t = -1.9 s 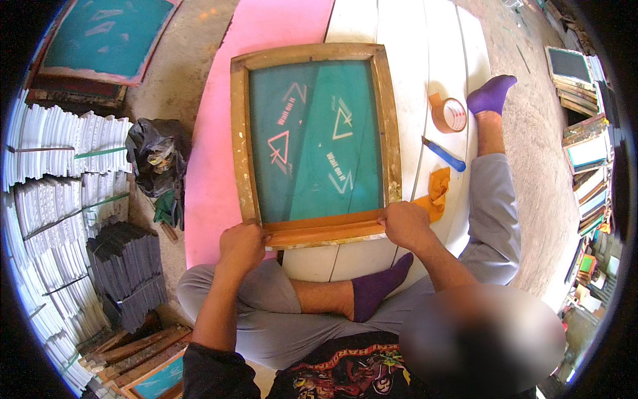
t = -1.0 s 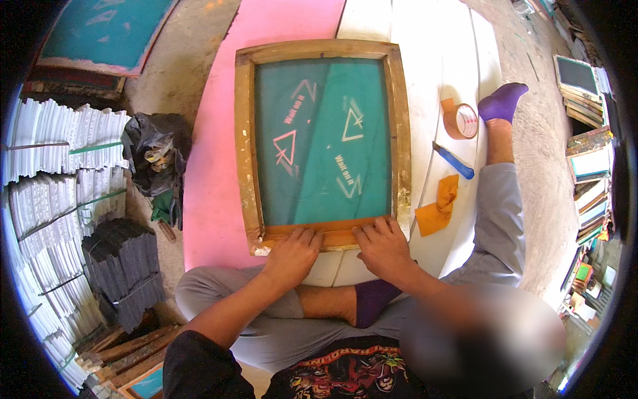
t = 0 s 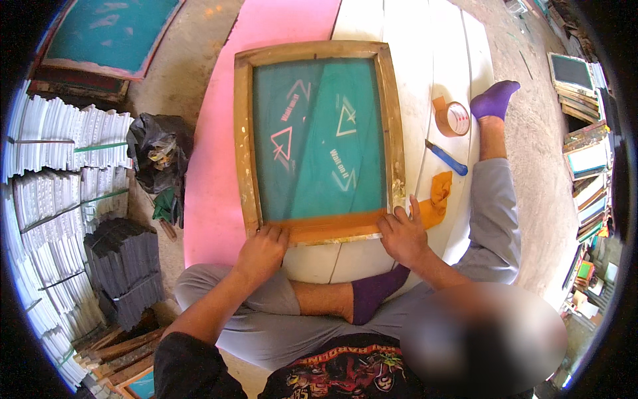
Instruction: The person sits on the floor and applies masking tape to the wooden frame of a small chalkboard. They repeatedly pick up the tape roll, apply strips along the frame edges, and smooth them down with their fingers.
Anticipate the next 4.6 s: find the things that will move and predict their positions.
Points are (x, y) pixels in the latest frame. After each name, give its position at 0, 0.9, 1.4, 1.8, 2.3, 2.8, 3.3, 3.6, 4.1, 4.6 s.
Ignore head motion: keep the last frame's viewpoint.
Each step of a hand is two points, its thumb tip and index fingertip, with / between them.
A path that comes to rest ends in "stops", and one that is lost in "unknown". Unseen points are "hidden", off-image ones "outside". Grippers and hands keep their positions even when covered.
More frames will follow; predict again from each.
wooden frame with green screen: (320, 140) (315, 108) stops
left hand: (279, 246)/(285, 228) (272, 213)/(281, 190) (267, 206)/(271, 189) (261, 206)/(264, 197) (254, 207)/(262, 200) (253, 207)/(262, 200) (253, 211)/(259, 201) (258, 212)/(258, 193) (331, 195)/(289, 155) (338, 216)/(326, 174)
right hand: (386, 231)/(383, 221) (381, 198)/(378, 184) (386, 193)/(383, 181) (387, 190)/(386, 180) (392, 188)/(389, 186) (393, 192)/(388, 187) (391, 203)/(388, 187) (395, 202)/(391, 184) (345, 195)/(345, 151) (343, 219)/(345, 178)

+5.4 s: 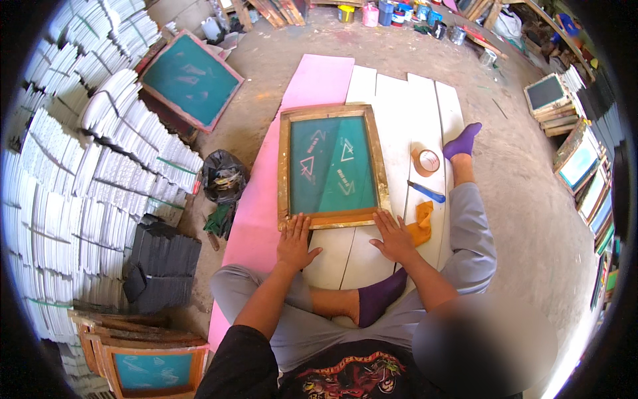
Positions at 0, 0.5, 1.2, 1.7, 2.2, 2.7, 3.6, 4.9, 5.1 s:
wooden frame with green screen: (332, 165) (332, 165) (332, 166) (329, 164) (328, 174) (328, 172) (334, 186) stops
roll of brown tape: (427, 162) (427, 162) (427, 162) (427, 162) (427, 162) (427, 162) (427, 162) (409, 164) (394, 183)
right hand: (371, 241)/(378, 213) (377, 245)/(384, 218) (378, 194)/(392, 188) (375, 202)/(387, 197) (356, 225)/(363, 219) (376, 199)/(372, 185) (377, 238)/(378, 225) (417, 160)/(417, 159) (394, 170)/(392, 169)

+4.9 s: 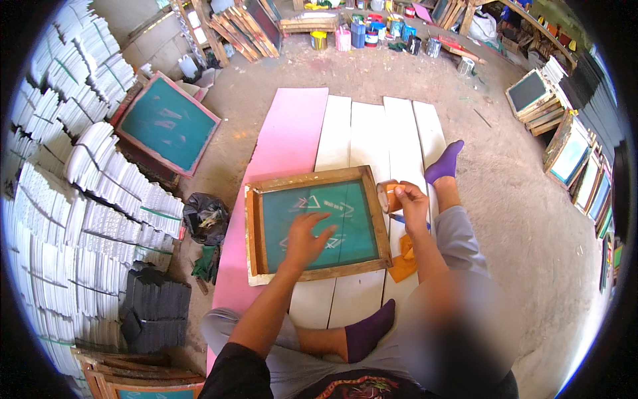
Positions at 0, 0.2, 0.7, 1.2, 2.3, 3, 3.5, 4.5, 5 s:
roll of brown tape: (389, 197) (370, 223) (320, 263) (293, 264) (319, 277) (342, 271) (389, 260) (410, 298) (415, 288)
left hand: (335, 229)/(328, 214) (368, 222)/(360, 200) (313, 251)/(307, 246) (279, 256)/(274, 253) (299, 274)/(300, 266) (290, 266)/(292, 267) (232, 264)/(235, 267) (260, 281)/(257, 286) (265, 275)/(264, 278)
right hand: (398, 190)/(398, 189) (371, 208)/(369, 207) (324, 248)/(325, 235) (340, 271)/(337, 259) (329, 288)/(325, 270) (341, 285)/(331, 257) (385, 273)/(383, 246) (396, 294)/(397, 279) (402, 284)/(405, 257)

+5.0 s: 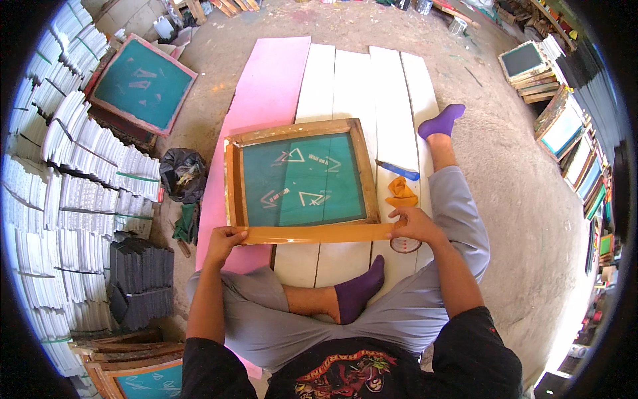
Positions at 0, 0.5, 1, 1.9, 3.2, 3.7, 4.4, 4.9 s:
roll of brown tape: (405, 239) (395, 210) (385, 200) (387, 198) (397, 197) stops
blue-handled knife: (399, 171) (399, 171) (399, 171) (399, 171) (403, 152) (377, 207) stops
left hand: (246, 232)/(245, 236) (248, 230)/(246, 235) (245, 218)/(242, 223) stops
right hand: (390, 236)/(392, 208) (386, 221)/(391, 199) (377, 210)/(386, 192) (373, 196)/(383, 185) (400, 156)/(403, 153) (378, 216)/(379, 196) stops

